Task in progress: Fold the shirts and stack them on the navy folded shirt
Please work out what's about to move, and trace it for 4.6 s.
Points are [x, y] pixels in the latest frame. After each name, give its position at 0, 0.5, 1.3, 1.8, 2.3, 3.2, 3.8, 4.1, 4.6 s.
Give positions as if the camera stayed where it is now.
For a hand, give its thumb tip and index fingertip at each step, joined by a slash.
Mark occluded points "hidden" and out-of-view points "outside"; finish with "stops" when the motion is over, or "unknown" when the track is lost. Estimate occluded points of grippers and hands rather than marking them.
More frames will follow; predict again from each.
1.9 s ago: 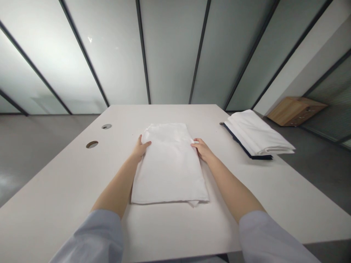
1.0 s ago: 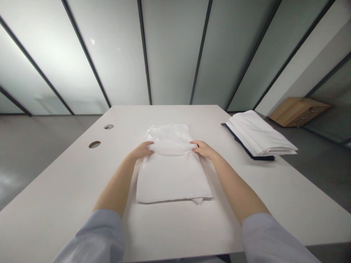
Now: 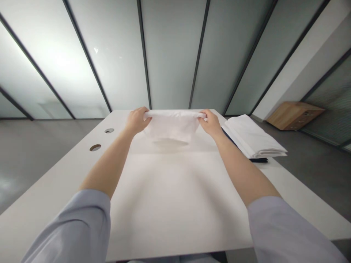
white shirt: [173, 130] [169, 143] [168, 145] [169, 145] [169, 148] [168, 154] [167, 156] [166, 156] [169, 151]
left hand: [150, 120]/[149, 114] [148, 159]/[152, 151] [148, 159]/[152, 151] [149, 153]/[150, 150] [146, 144]/[147, 152] [150, 155]/[154, 149] [145, 153]/[148, 151] [144, 150]/[142, 149] [151, 151]/[148, 149]
right hand: [198, 120]/[196, 115] [193, 158]/[186, 152] [189, 159]/[186, 153] [190, 154]/[187, 153] [190, 148]/[189, 147] [185, 151]/[185, 148] [186, 152]/[186, 147] [187, 151]/[186, 147] [188, 150]/[189, 147]

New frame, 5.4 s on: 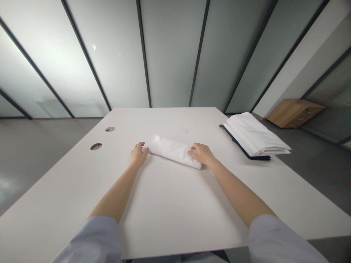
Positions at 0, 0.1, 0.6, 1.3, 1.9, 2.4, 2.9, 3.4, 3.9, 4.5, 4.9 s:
white shirt: [173, 151] [173, 152] [174, 152] [191, 152] [235, 138] [255, 131] [258, 130] [263, 130] stops
left hand: [147, 149]/[146, 144] [147, 148]/[146, 144] [146, 148]/[146, 145] [146, 148]/[146, 146] [147, 148]/[147, 146] [146, 148]/[146, 146] [146, 148]/[146, 146] [159, 156]/[156, 148] [165, 156]/[158, 146] [166, 155]/[158, 146] unknown
right hand: [189, 152]/[191, 149] [188, 152]/[191, 148] [183, 153]/[184, 150] [198, 152]/[196, 149] [240, 134]/[249, 135] [261, 129]/[274, 132] [267, 121]/[274, 124] [204, 138]/[204, 133] unknown

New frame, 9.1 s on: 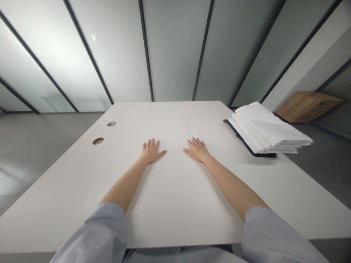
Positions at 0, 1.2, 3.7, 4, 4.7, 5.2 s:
white shirt: [270, 125] [270, 125] [270, 125] [270, 125] [256, 117] [247, 112]

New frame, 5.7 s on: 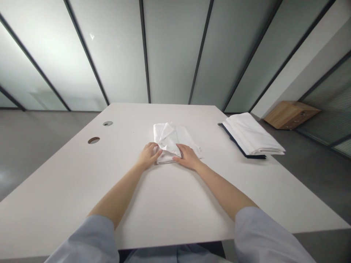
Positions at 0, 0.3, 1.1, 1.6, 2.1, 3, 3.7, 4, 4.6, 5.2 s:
white shirt: [171, 142] [171, 141] [166, 143] [168, 148] [168, 148] [172, 147] [170, 160] [167, 156] [107, 146] [97, 145]
left hand: [161, 151]/[160, 146] [175, 166]/[172, 156] [132, 143]/[125, 135] [161, 155]/[156, 146] [161, 155]/[156, 145] [143, 148]/[145, 146] [165, 160]/[169, 145] [159, 159]/[163, 152] [103, 150]/[103, 140] [164, 157]/[165, 147]
right hand: [173, 158]/[174, 145] [174, 155]/[171, 153] [183, 152]/[183, 152] [195, 148]/[196, 142] [196, 143]/[195, 140] [193, 148]/[194, 143] [171, 163]/[167, 158] [184, 150]/[179, 151] [195, 145]/[192, 146] [200, 142]/[197, 141]

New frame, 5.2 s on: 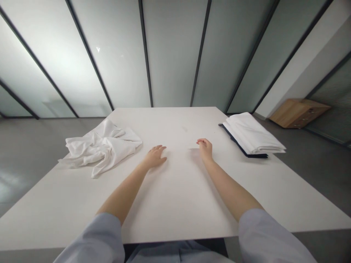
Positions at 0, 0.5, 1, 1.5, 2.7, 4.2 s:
white shirt: [253, 132] [250, 131] [249, 128] [182, 143] [173, 147] [179, 153]
left hand: [165, 158]/[166, 148] [168, 157]/[169, 152] [168, 157]/[169, 152] [177, 163]/[172, 146] [151, 140]/[152, 140] [167, 156]/[172, 152]
right hand: [200, 142]/[197, 142] [269, 138]/[271, 138] [261, 128]/[262, 130] [180, 150]/[179, 148] [186, 153]/[186, 147] [176, 159]/[173, 162]

